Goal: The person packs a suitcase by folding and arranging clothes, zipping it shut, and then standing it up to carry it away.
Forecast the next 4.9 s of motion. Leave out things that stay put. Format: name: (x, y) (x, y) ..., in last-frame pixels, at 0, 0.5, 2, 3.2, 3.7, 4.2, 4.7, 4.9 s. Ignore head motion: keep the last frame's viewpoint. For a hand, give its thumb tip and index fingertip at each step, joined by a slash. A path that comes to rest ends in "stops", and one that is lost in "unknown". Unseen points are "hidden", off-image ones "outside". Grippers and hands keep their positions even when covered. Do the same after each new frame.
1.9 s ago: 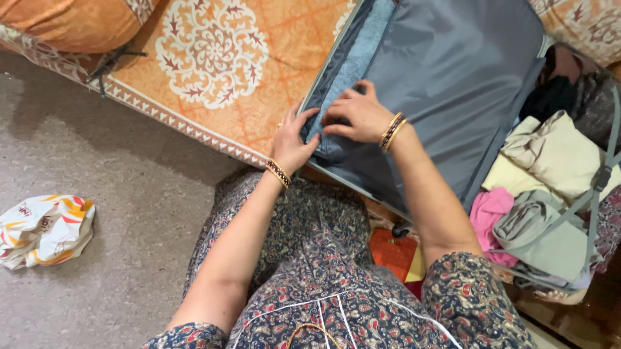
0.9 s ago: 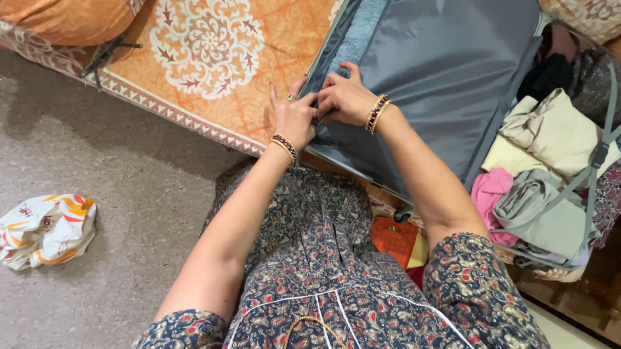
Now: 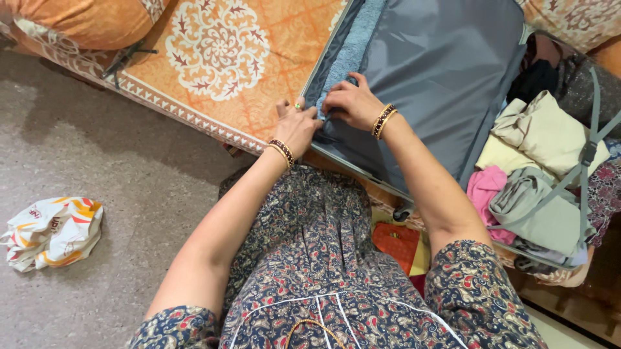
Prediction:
mint green map-print suitcase: (464, 111) (467, 112) (470, 114) (473, 112) (481, 88) (488, 74) (491, 57) (491, 56)
left hand: (311, 127)/(318, 128) (321, 131)/(316, 130) (324, 118)/(316, 120) (327, 122)/(322, 118) (333, 112)/(317, 95) (333, 107)/(324, 103) (336, 101)/(331, 106) (336, 101)/(331, 107)
right hand: (333, 119)/(327, 114) (339, 115)/(333, 115) (344, 148)/(340, 145) (338, 146)/(335, 142) (323, 85)/(325, 81) (330, 98)/(330, 93) (353, 41)/(359, 36) (372, 27)/(376, 16)

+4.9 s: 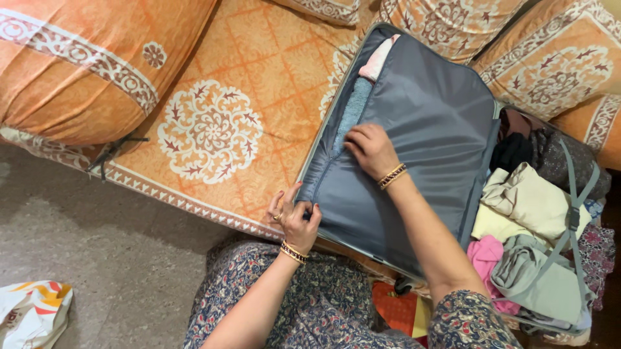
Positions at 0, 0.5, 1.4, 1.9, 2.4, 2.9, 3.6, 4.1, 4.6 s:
mint green map-print suitcase: (451, 179) (456, 177) (453, 181) (452, 180) (457, 179) (461, 175) (452, 202) (454, 212) (441, 170)
left hand: (315, 206)/(311, 212) (317, 204)/(313, 212) (318, 209)/(313, 217) (318, 209)/(313, 218) (318, 208)/(313, 216) (319, 205)/(315, 212) (285, 183)/(282, 180) (280, 192)/(276, 189) (358, 70)/(350, 53)
right hand: (346, 144)/(349, 136) (345, 143)/(346, 127) (338, 145)/(343, 136) (325, 163)/(329, 158) (349, 112)/(354, 109) (356, 105)/(374, 78) (315, 227)/(335, 196) (344, 240)/(347, 222) (384, 39)/(400, 20)

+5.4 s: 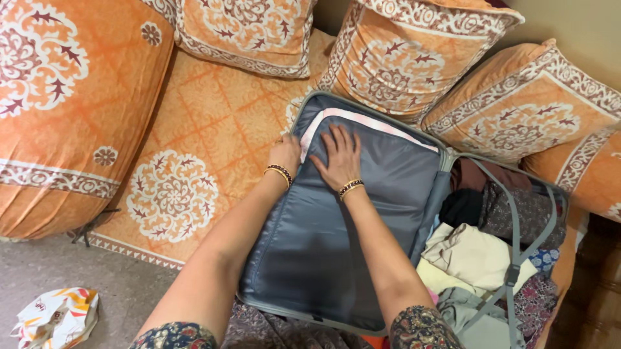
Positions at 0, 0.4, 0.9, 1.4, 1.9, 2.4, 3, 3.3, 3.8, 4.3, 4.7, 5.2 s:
mint green map-print suitcase: (398, 228) (397, 225) (399, 221) (403, 214) (407, 217) (406, 220) (406, 224) (402, 237) (396, 243) (392, 253) (390, 252) (394, 266)
left hand: (294, 153)/(292, 144) (297, 150)/(293, 145) (319, 160)/(311, 135) (333, 163)/(313, 130) (328, 152)/(319, 120) (323, 142)/(317, 116) (321, 142)/(318, 118) (258, 202)/(259, 190) (204, 267)/(210, 266) (230, 226)/(246, 240) (238, 218)/(255, 225) (245, 223)/(262, 231)
right hand: (312, 157)/(326, 132) (305, 160)/(315, 125) (312, 159)/(314, 128) (325, 121)/(332, 108) (324, 124)/(328, 114) (324, 122)/(326, 118) (351, 144)/(359, 128) (341, 170)/(349, 151) (290, 318)/(293, 299) outside/(360, 344) outside/(356, 344) (288, 335)/(298, 313)

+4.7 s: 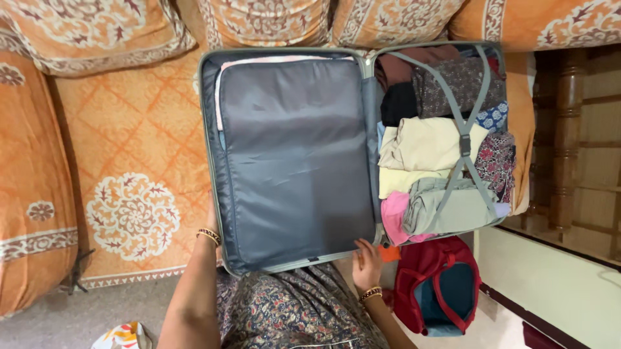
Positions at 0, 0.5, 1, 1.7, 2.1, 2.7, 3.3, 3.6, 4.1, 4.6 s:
mint green map-print suitcase: (357, 153) (355, 160) (400, 166) (458, 164) (487, 158) (433, 149) (435, 142) (429, 141) (427, 138) (402, 139)
left hand: (209, 188)/(233, 187) (210, 189)/(236, 189) (285, 202)/(279, 199) (451, 248)/(406, 205) (533, 291)/(484, 219) (362, 140)/(367, 149) (365, 146)/(371, 152) (366, 149)/(371, 152) (353, 188)/(361, 189) (328, 154)/(335, 163)
right hand: (356, 251)/(357, 242) (276, 257)/(280, 238) (306, 305)/(332, 260) (429, 318)/(527, 292) (489, 317)/(569, 290) (534, 253)/(533, 221) (539, 233)/(529, 211) (540, 212)/(520, 205) (537, 198)/(559, 187) (479, 222)/(477, 212)

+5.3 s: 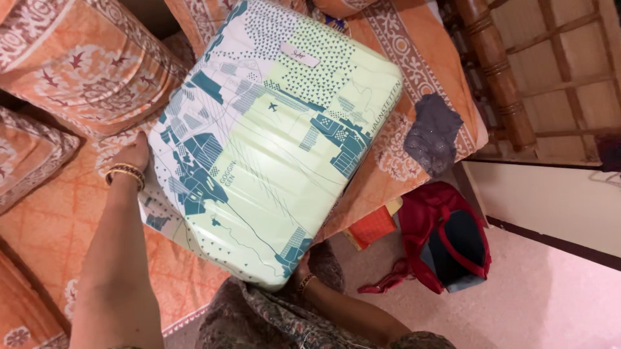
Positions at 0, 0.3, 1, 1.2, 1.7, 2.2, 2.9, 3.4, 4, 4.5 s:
mint green map-print suitcase: (267, 141) (270, 141) (270, 153) (271, 159) (272, 153) (292, 133) (274, 147) (244, 166) (247, 170) (262, 197)
left hand: (141, 133)/(139, 148) (156, 158)/(133, 155) (260, 302)/(263, 293) (276, 316)/(277, 309) (215, 279)/(228, 267) (260, 254)/(254, 246) (222, 273)/(214, 253) (149, 262)/(159, 246) (161, 246)/(176, 238) (181, 274)/(182, 261)
right hand: (296, 234)/(277, 234) (315, 221)/(311, 221) (386, 137)/(380, 138) (427, 104)/(414, 111) (345, 162)/(347, 170) (314, 183)/(314, 187) (316, 229)/(310, 227) (396, 146)/(379, 140) (360, 116)/(355, 117) (371, 142)/(368, 139)

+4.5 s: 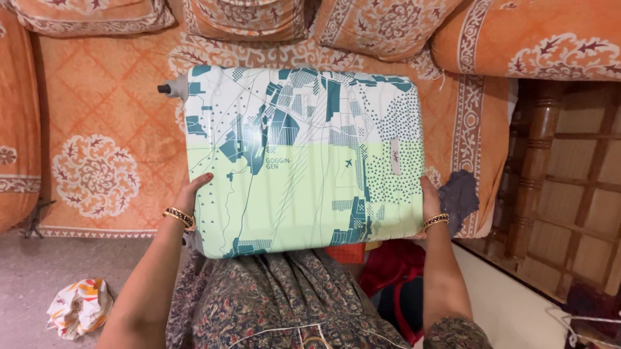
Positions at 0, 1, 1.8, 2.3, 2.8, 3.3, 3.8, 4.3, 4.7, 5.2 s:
mint green map-print suitcase: (306, 160) (299, 158) (313, 147) (311, 114) (317, 132) (321, 135) (307, 130) (286, 127) (292, 117) (298, 117)
left hand: (210, 176)/(211, 166) (263, 214)/(266, 188) (261, 201)/(262, 173) (269, 161)/(272, 136) (279, 159)/(284, 137) (280, 163)/(283, 141) (276, 176)/(277, 153) (269, 183)/(267, 156) (248, 193)/(257, 165) outside/(217, 22)
right hand: (424, 175)/(418, 172) (417, 186)/(416, 180) (425, 166)/(430, 166) (415, 138)/(429, 121) (370, 131)/(387, 112) (359, 135)/(374, 116) (370, 138)/(385, 116) (315, 60)/(332, 45) (256, 21)/outside (233, 72)/(231, 40)

